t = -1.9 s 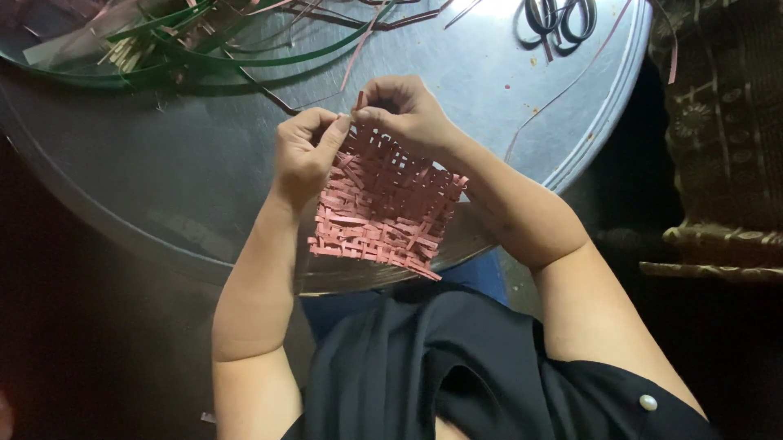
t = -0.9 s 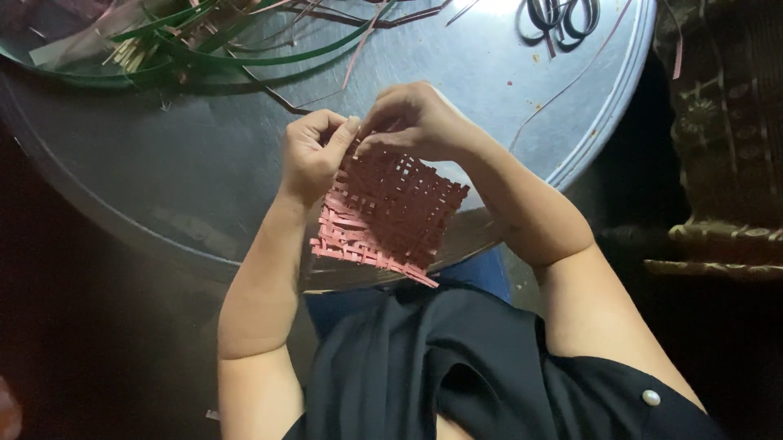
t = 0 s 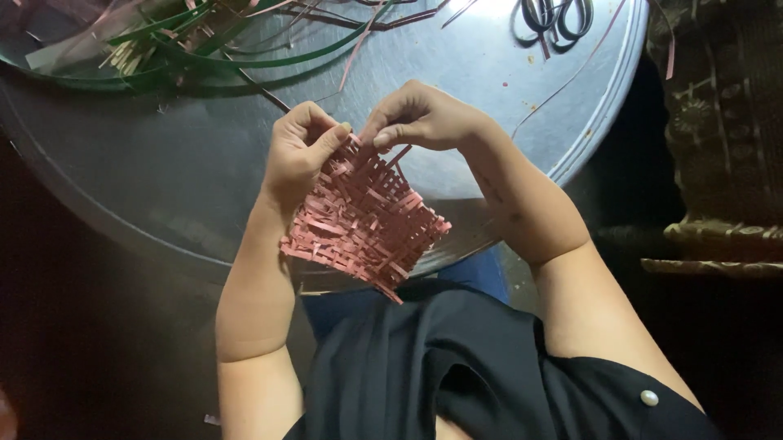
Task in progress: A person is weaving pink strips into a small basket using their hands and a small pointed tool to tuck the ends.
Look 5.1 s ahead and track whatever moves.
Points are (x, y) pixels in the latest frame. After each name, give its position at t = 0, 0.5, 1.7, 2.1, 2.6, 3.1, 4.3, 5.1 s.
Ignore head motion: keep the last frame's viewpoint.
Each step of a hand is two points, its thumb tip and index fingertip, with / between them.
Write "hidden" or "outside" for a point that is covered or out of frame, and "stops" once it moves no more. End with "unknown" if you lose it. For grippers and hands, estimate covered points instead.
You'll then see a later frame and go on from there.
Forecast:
pink woven basket: (363, 218) (368, 223) (369, 222) (367, 223) (367, 212) (359, 160) (372, 71) (382, 85)
left hand: (349, 126)/(337, 138) (358, 129)/(339, 138) (356, 127)/(348, 130) (358, 128)/(351, 135) (339, 114)/(336, 124) (286, 83)/(295, 87) (329, 116)/(328, 103) (360, 113)/(361, 126)
right hand: (378, 145)/(365, 147) (368, 154)/(365, 147) (369, 145)/(363, 144) (364, 150)/(360, 141) (350, 130)/(360, 141) (361, 88)/(358, 94) (418, 28)/(415, 35) (398, 52)/(391, 35)

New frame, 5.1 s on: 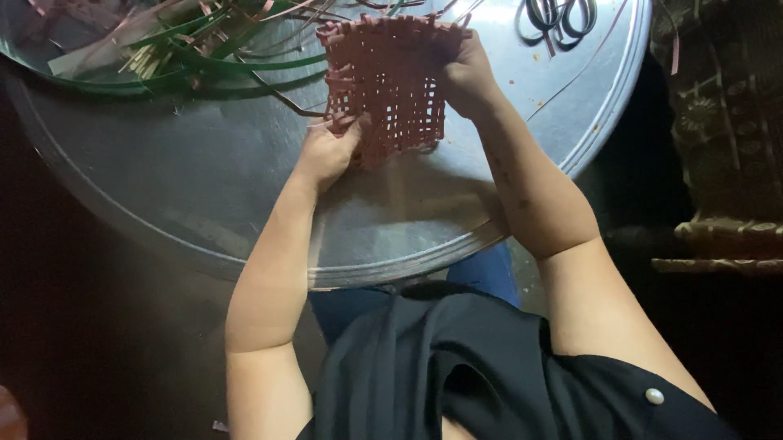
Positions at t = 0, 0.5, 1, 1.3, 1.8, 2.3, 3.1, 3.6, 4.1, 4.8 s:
pink woven basket: (389, 88) (345, 101) (388, 71) (377, 67) (345, 91) (338, 78) (343, 98) stops
left hand: (369, 115)/(369, 129) (345, 119)/(344, 105) (314, 122)/(342, 118) (320, 120)/(337, 80) (322, 106)/(339, 79) (353, 116)/(333, 73) (351, 156)/(329, 105) (338, 120)/(336, 74) (350, 128)/(343, 80) (339, 121)/(352, 84)
right hand: (405, 55)/(398, 39) (353, 103)/(353, 65) (431, 22)/(424, 14) (419, 38)/(413, 18) (381, 105)/(393, 60) (351, 119)/(370, 56) (377, 123)/(361, 60) (366, 125)/(369, 51) (379, 121)/(370, 55) (381, 124)/(366, 61)

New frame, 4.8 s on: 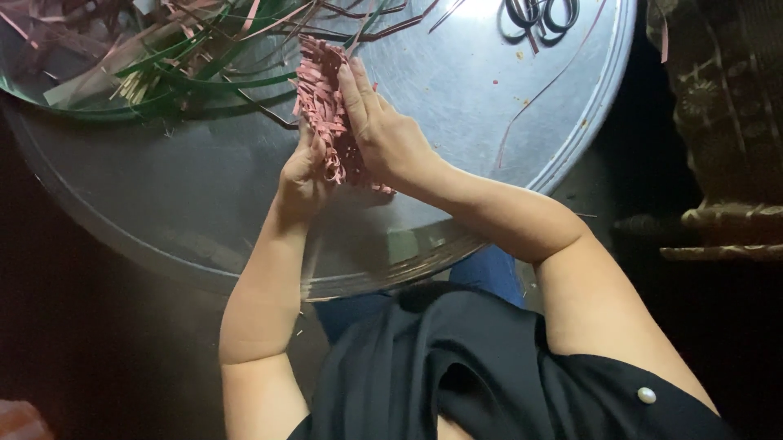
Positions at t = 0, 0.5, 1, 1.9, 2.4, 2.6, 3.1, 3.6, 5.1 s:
pink woven basket: (328, 112) (304, 96) (324, 99) (341, 106) (339, 108) (336, 107) (327, 99) (330, 95) (349, 116)
left hand: (319, 135)/(332, 97) (301, 148)/(275, 92) (348, 162)/(273, 102) (249, 122)/(286, 84) (271, 136)/(294, 97) (318, 154)/(287, 139) (333, 167)/(305, 110) (321, 155)/(295, 109) (354, 151)/(307, 100)
right hand: (365, 133)/(344, 73) (417, 97)/(325, 69) (389, 148)/(330, 92) (385, 114)/(373, 57) (365, 115)/(335, 63) (366, 118)/(326, 72) (335, 152)/(328, 66) (334, 135)/(349, 115) (375, 90)/(343, 73)

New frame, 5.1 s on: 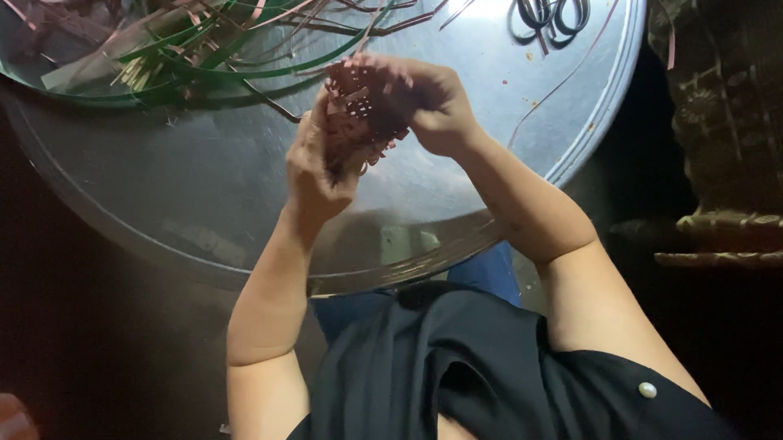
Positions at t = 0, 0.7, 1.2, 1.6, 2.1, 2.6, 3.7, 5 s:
pink woven basket: (362, 112) (358, 122) (355, 119) (359, 111) (245, 95) (301, 108) (323, 100) (354, 68)
left hand: (364, 148)/(320, 95) (355, 142)/(321, 95) (366, 151)/(340, 119) (358, 143)/(366, 122) (231, 128)/(243, 110) (274, 120)/(266, 74) (297, 118)/(269, 80) (324, 114)/(306, 62)
right hand: (391, 86)/(359, 68) (386, 122)/(355, 107) (377, 121)/(349, 118) (382, 118)/(393, 25) (357, 143)/(347, 75) (336, 219)/(317, 138) (333, 169)/(347, 115) (386, 48)/(383, 16)

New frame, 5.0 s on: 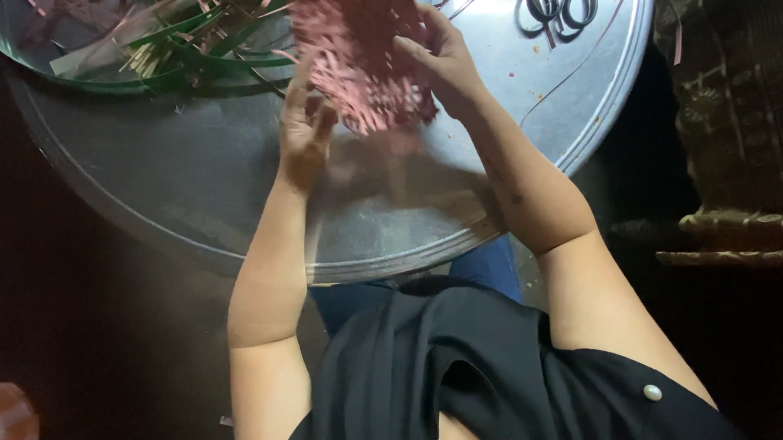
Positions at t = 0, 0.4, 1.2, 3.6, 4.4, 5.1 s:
pink woven basket: (363, 61) (383, 75) (388, 94) (389, 92) (389, 92) (397, 92)
thin flat bamboo stick: hidden hidden hidden hidden (487, 64) (403, 9)
left hand: (333, 106)/(315, 53) (364, 128)/(360, 102) (143, 56)/(144, 57) unknown
right hand: (395, 41)/(393, 8) (402, 52)/(393, 39) (404, 22)/(417, 6) (403, 10)/(404, 9) outside (397, 49)/(388, 42)

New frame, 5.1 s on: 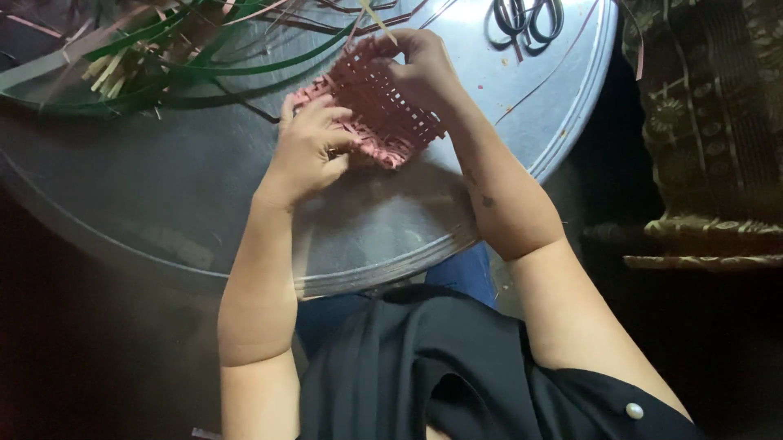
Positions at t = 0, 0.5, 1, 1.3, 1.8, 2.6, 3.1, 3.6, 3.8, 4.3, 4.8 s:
pink woven basket: (373, 108) (356, 123) (324, 119) (287, 66) (305, 73) (341, 110) (325, 103) (326, 104) (326, 105) (353, 117) (326, 114)
thin flat bamboo stick: (379, 24) (353, 84) (368, 105) (374, 88) (385, 56) (395, 69) (399, 70) (396, 74) (398, 79) (398, 89) (413, 81)
left hand: (345, 157)/(355, 151) (331, 142)/(336, 142) (325, 142)/(335, 132) (311, 97)/(301, 95) (328, 107)/(328, 107) (344, 141)/(339, 128) (324, 146)/(329, 146) (328, 147)/(337, 144) (330, 147)/(336, 147) (352, 155)/(369, 150) (335, 154)/(334, 156)
right hand: (374, 64)/(364, 57) (337, 95)/(346, 96) (340, 108)/(340, 82) (432, 48)/(397, 31) (376, 73)/(379, 68) (369, 70)/(378, 64) (388, 64)/(392, 70) (391, 68)/(395, 81) (391, 71)/(397, 86) (395, 79)/(401, 93) (382, 94)/(384, 85)

